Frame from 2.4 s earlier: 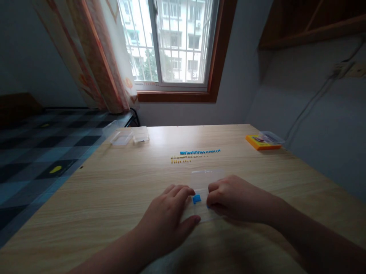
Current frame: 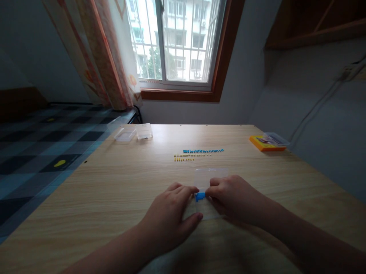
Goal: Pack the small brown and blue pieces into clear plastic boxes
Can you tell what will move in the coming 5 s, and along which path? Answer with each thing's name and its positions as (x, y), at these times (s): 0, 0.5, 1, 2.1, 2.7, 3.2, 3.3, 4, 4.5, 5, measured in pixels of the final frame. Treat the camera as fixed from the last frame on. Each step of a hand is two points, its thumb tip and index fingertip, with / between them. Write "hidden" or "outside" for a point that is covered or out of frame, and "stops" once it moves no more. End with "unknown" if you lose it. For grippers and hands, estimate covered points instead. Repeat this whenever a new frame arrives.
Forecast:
small blue block: (185, 151) (185, 151) (185, 151) (183, 152) (187, 140) (214, 200) (213, 199) (210, 197) (208, 196) (208, 195)
right hand: (215, 199)/(213, 204) (215, 200)/(215, 204) (210, 159)/(202, 161) (181, 150)/(183, 147) (189, 142)/(188, 143) (218, 201)/(216, 206) (217, 201)/(218, 208) (217, 204)/(217, 211) (217, 202)/(214, 207) (216, 200)/(212, 205)

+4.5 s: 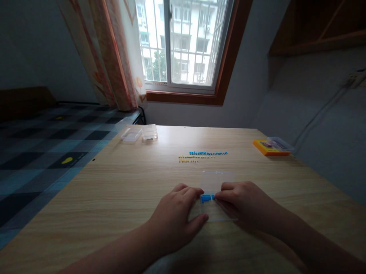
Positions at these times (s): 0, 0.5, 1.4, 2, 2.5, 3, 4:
small blue block: (190, 154) (190, 154) (190, 154) (189, 154) (189, 153) (231, 176) (209, 208)
right hand: (222, 203)/(219, 208) (221, 202)/(217, 206) (194, 150)/(192, 151) (189, 152)/(188, 151) (188, 152)/(187, 151) (234, 178)/(226, 178) (217, 212)/(218, 217)

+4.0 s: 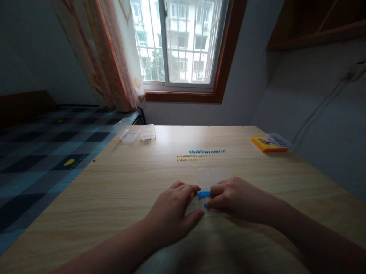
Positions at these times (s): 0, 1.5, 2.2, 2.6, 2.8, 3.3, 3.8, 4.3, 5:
small blue block: (205, 205) (209, 198) (209, 198) (213, 201) (211, 203) (204, 210) stops
right hand: (213, 209)/(214, 214) (218, 202)/(220, 208) (218, 202)/(219, 208) (221, 204)/(225, 211) (222, 206)/(224, 213) (227, 178)/(214, 178) (196, 149)/(194, 148) (191, 152)/(193, 151) (191, 148)/(194, 145)

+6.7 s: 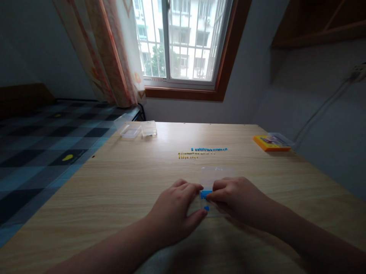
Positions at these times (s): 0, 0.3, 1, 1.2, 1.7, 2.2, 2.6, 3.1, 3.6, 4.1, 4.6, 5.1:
small blue block: (206, 209) (206, 209) (206, 209) (206, 209) (206, 209) (206, 209) (206, 209) (208, 207) (210, 198) stops
right hand: (215, 202)/(214, 209) (215, 203)/(216, 210) (220, 199)/(216, 205) (224, 198)/(222, 207) (248, 149)/(243, 149) (234, 212)/(221, 222) (230, 213)/(215, 220) (229, 212)/(219, 220) (229, 201)/(215, 205) (227, 201)/(215, 206) (227, 202)/(212, 204) (226, 205)/(216, 211)

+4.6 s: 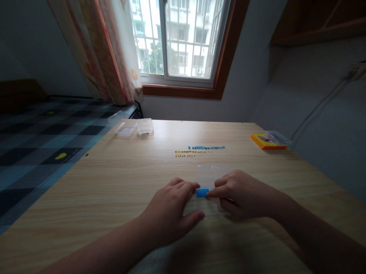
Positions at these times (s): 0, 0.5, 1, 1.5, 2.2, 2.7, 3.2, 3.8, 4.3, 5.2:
tiny blue piece: hidden hidden hidden (223, 147) (223, 147) (223, 147) (222, 146) (233, 140) (216, 201) (214, 199)
right hand: (223, 200)/(208, 203) (222, 204)/(212, 210) (218, 205)/(207, 209) (249, 175)/(236, 181) (236, 148)/(230, 141) (229, 146)/(225, 144) (224, 147)/(222, 144) (233, 140)/(231, 140) (217, 203)/(214, 208) (226, 202)/(215, 206)

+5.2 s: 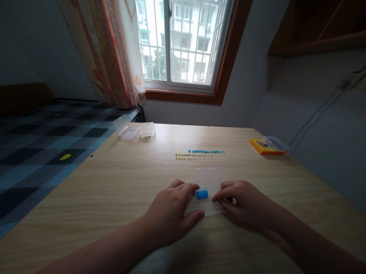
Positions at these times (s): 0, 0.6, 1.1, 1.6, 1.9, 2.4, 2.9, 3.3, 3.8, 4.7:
tiny blue piece: (213, 201) (208, 196) stops
small blue block: (189, 151) (189, 151) (189, 151) (189, 151) (189, 151) (189, 151) (189, 151) (187, 151) (188, 151) (223, 206)
right hand: (224, 204)/(214, 208) (219, 199)/(211, 204) (217, 199)/(211, 205) (218, 198)/(212, 204) (221, 193)/(213, 195) (242, 156)/(237, 154) (199, 144)/(199, 146) (188, 150)/(191, 148) (188, 149)/(189, 146) (229, 208)/(226, 213)

